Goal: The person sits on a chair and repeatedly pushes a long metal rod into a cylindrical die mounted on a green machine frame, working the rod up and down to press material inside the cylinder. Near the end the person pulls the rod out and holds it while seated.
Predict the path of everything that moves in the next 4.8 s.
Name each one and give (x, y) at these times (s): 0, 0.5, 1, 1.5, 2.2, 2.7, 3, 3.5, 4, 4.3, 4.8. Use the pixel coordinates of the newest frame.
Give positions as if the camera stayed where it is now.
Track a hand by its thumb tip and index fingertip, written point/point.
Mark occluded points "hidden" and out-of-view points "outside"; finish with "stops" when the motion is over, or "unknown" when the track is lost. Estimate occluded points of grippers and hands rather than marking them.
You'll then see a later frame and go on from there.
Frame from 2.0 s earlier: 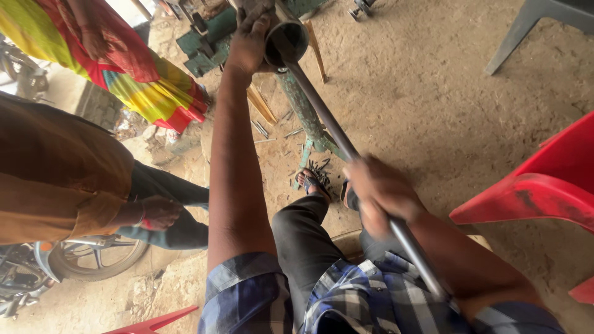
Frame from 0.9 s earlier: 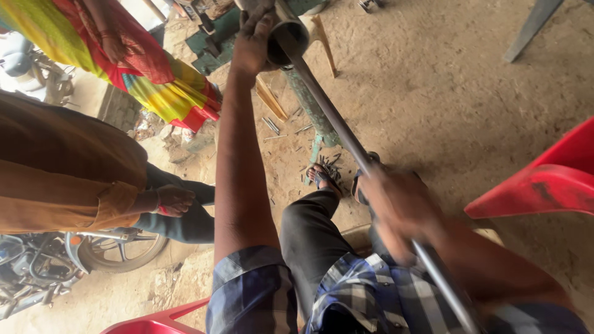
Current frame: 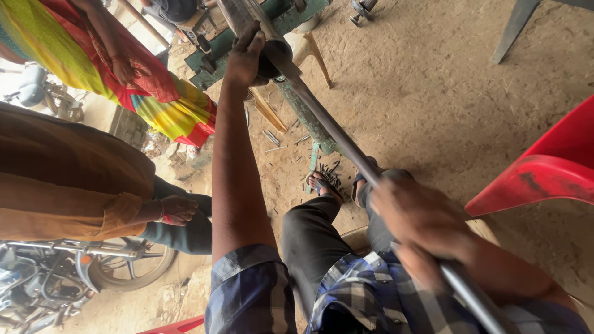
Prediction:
long metal rod with flat file tip: (355, 154) (345, 145) (363, 163) (364, 155) (349, 117) (335, 113) (319, 114) (331, 126) (350, 167) (331, 154) (317, 139)
hollow steel cylinder: (255, 22) (256, 22) (255, 22) (260, 22) (259, 22) (257, 21) (254, 19) (259, 25) (273, 35) (269, 36) (271, 41)
right hand: (395, 250)/(409, 244) (393, 217)/(402, 217) (415, 236)/(415, 241) (418, 241)/(422, 237) (396, 192)/(409, 199) (378, 186)/(396, 195) (346, 182)/(366, 186) (352, 195)/(373, 193) (385, 271)/(414, 259) (363, 251)/(387, 241) (351, 232)/(372, 221)

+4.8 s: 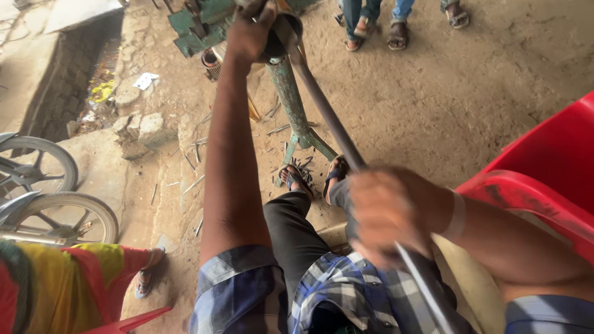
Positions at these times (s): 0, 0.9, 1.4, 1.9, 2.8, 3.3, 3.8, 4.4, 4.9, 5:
long metal rod with flat file tip: (342, 137) (393, 155) (370, 130) (356, 124) (373, 160) (373, 147) (367, 146) (356, 141) (355, 126) (372, 159)
hollow steel cylinder: (275, 19) (273, 17) outside (264, 1) outside outside outside outside stops
left hand: (270, 6)/outside (267, 8)/outside outside/(280, 11) (255, 8)/(278, 14) (276, 4)/outside (274, 2)/outside (268, 8)/(251, 11) (270, 2)/(254, 13) (272, 1)/(232, 12) (273, 1)/(237, 10)
right hand: (371, 245)/(399, 235) (476, 275)/(481, 277) (421, 210)/(428, 215) (390, 199)/(400, 206) (425, 249)/(435, 253) (408, 227)/(417, 232) (403, 214)/(411, 219) (384, 216)/(391, 219) (374, 190)/(389, 195) (408, 234)/(419, 237)

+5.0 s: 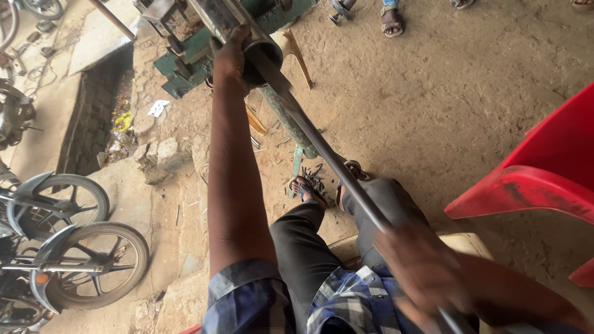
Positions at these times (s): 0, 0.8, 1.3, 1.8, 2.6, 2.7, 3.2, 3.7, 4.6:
long metal rod with flat file tip: (353, 186) (347, 162) (365, 181) (372, 190) (316, 138) (318, 142) (304, 146) (310, 148) (357, 188)
hollow steel cylinder: (234, 24) (235, 26) (237, 25) (240, 31) (248, 33) (248, 33) (252, 42) (253, 45) (255, 48)
left hand: (243, 25)/(214, 38) (233, 33)/(229, 42) (248, 25)/(211, 39) (243, 29)/(247, 32) (248, 23)/(209, 31) (252, 23)/(209, 25) (248, 29)/(239, 26) (243, 22)/(242, 26) (238, 32)/(248, 36)
right hand: (397, 270)/(412, 271) (383, 236)/(384, 238) (432, 285)/(432, 279) (439, 287)/(450, 291) (347, 203)/(356, 204) (348, 208)/(358, 209) (328, 206)/(340, 210) (334, 217)/(348, 213) (412, 304)/(421, 296)

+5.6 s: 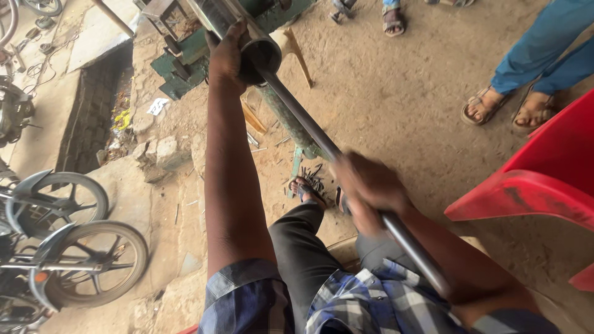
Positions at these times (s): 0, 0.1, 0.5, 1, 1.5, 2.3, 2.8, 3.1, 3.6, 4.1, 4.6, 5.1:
long metal rod with flat file tip: (324, 142) (350, 179) (305, 131) (303, 133) (326, 151) (301, 131) (307, 127) (348, 172) (341, 179) (320, 160) (296, 141) (283, 131)
hollow steel cylinder: (233, 24) (234, 27) (220, 13) (219, 19) (227, 20) (225, 18) (222, 12) (225, 19) stops
left hand: (238, 22)/(226, 21) (239, 24)/(224, 24) (237, 22)/(239, 16) (230, 27)/(230, 27) (244, 23)/(219, 15) (234, 21)/(212, 13) (237, 14)/(213, 17) (239, 21)/(204, 25) (237, 23)/(212, 20) (227, 29)/(207, 28) (238, 20)/(222, 20) (234, 24)/(228, 25)
right hand: (359, 205)/(373, 205) (392, 256)/(405, 252) (323, 190)/(330, 184) (328, 189)/(332, 186) (352, 211)/(365, 221) (330, 190)/(345, 199) (332, 182)/(347, 190) (389, 257)/(412, 269) (367, 256)/(389, 265) (346, 230)/(367, 238) (314, 201)/(328, 202) (299, 191)/(318, 196)

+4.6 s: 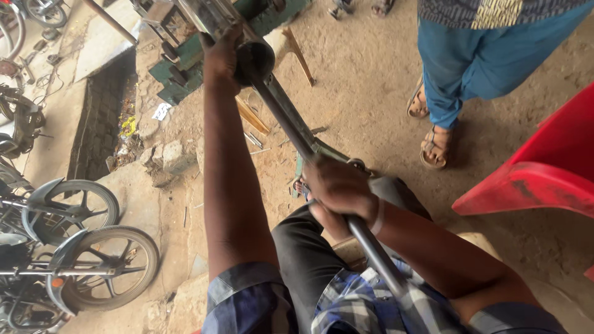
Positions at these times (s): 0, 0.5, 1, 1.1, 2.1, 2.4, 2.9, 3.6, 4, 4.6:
long metal rod with flat file tip: (301, 145) (286, 135) (303, 144) (291, 129) (305, 142) (345, 190) (353, 187) (361, 181) (314, 155) (346, 169)
hollow steel cylinder: (226, 24) (222, 25) (224, 24) (220, 23) (220, 25) (221, 27) (223, 27) (231, 33) (230, 27) (240, 40)
left hand: (236, 21)/(220, 22) (232, 25)/(226, 27) (233, 24)/(219, 29) (232, 25)/(207, 32) (229, 29)/(209, 35) (230, 28)/(210, 33) (224, 38)/(209, 41) (238, 23)/(222, 31) (248, 23)/(204, 28) (238, 29)/(213, 34)
right hand: (322, 206)/(336, 208) (306, 197)/(326, 202) (328, 207)/(350, 214) (317, 193)/(341, 200) (325, 210)/(347, 215) (397, 312)/(410, 304) (401, 287)/(414, 283) (422, 284)/(443, 288) (347, 229)/(363, 230) (393, 260)/(403, 246)

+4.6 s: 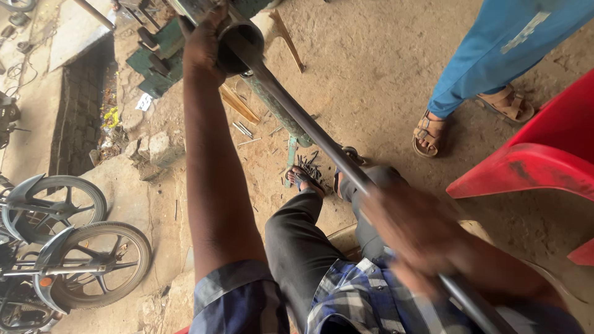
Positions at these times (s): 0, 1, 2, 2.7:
long metal rod with flat file tip: (342, 161) (311, 148) (317, 174) (344, 179)
left hand: (220, 9)/(193, 16) outside/(223, 9) (215, 3)/(213, 4) (222, 8)/(203, 23)
right hand: (392, 253)/(402, 239) (342, 223)/(369, 222) (357, 256)/(379, 260) (386, 268)/(398, 262)

